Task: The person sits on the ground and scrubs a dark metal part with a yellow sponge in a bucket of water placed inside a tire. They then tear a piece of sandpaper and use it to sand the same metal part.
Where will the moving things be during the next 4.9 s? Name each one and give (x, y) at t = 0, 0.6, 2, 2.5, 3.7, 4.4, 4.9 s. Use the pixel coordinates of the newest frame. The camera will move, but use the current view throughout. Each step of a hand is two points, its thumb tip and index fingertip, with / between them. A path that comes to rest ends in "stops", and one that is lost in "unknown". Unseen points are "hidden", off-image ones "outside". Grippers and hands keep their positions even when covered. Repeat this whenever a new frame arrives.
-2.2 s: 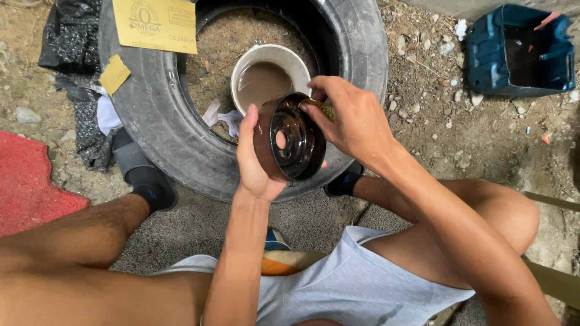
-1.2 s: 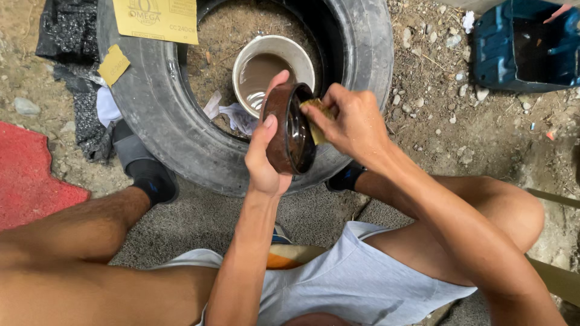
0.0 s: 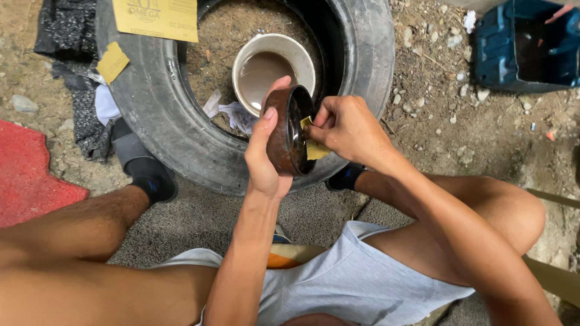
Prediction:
dark round metal pulley cup: (289, 130) (297, 136) (296, 120) (299, 130) (295, 120) (306, 131) (316, 140)
small folded yellow sandpaper piece: (314, 141) (322, 146) (324, 125) (321, 116) (320, 102) (322, 108) (313, 102)
left hand: (271, 114)/(289, 79) (283, 116)/(300, 84) (277, 139)/(270, 67) (265, 118)/(289, 79) (251, 122)/(277, 74) (263, 105)/(311, 98) (276, 108)/(331, 109)
right hand: (313, 124)/(323, 125) (316, 130)/(327, 130) (309, 113)/(321, 124) (312, 106)/(329, 105) (312, 92)/(331, 91) (317, 101)/(334, 95) (324, 101)/(328, 97)

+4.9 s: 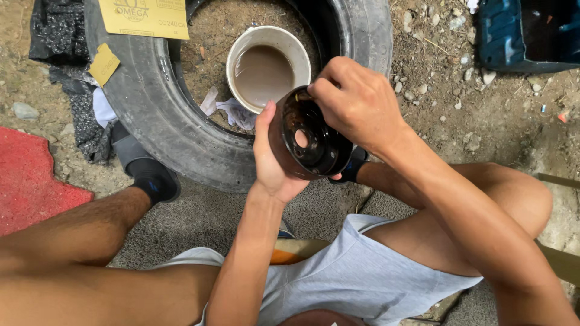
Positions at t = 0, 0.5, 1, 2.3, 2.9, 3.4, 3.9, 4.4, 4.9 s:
dark round metal pulley cup: (308, 134) (295, 127) (288, 120) (291, 122) (285, 123) (274, 125) (270, 126) (268, 121) (269, 120)
small folded yellow sandpaper piece: (304, 95) (324, 104) (288, 117) (282, 91) (283, 91) (282, 132) (255, 147) (273, 143) (253, 130)
left hand: (266, 103)/(322, 101) (254, 106)/(296, 85) (245, 118)/(279, 72) (252, 117)/(280, 77) (238, 112)/(275, 72) (220, 114)/(264, 69) (223, 127)/(251, 72) (221, 121)/(251, 72) (228, 126)/(248, 73)
right hand: (316, 93)/(319, 88) (322, 97)/(331, 93) (295, 116)/(291, 100) (282, 121)/(274, 99) (286, 125)/(276, 99) (311, 158)/(283, 140) (279, 162)/(257, 148) (288, 161)/(275, 141) (259, 147)/(257, 144)

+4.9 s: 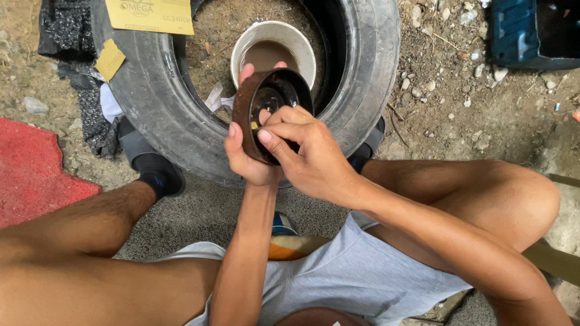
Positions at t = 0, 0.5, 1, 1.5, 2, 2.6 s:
dark round metal pulley cup: (271, 116) (269, 117) (282, 123) (285, 119) (285, 118) (300, 121)
small folded yellow sandpaper piece: (255, 126) (259, 139) (270, 145) (275, 105) (265, 132) (321, 94)
left hand: (230, 122)/(251, 68) (231, 122)/(250, 68) (238, 121)/(267, 72) (248, 133)/(261, 74) (232, 113)/(275, 67) (244, 108)/(300, 77)
right hand: (261, 143)/(259, 140) (274, 152)/(267, 145) (293, 159)/(285, 150) (273, 130)/(263, 112) (288, 151)/(269, 132) (316, 100)/(319, 71)

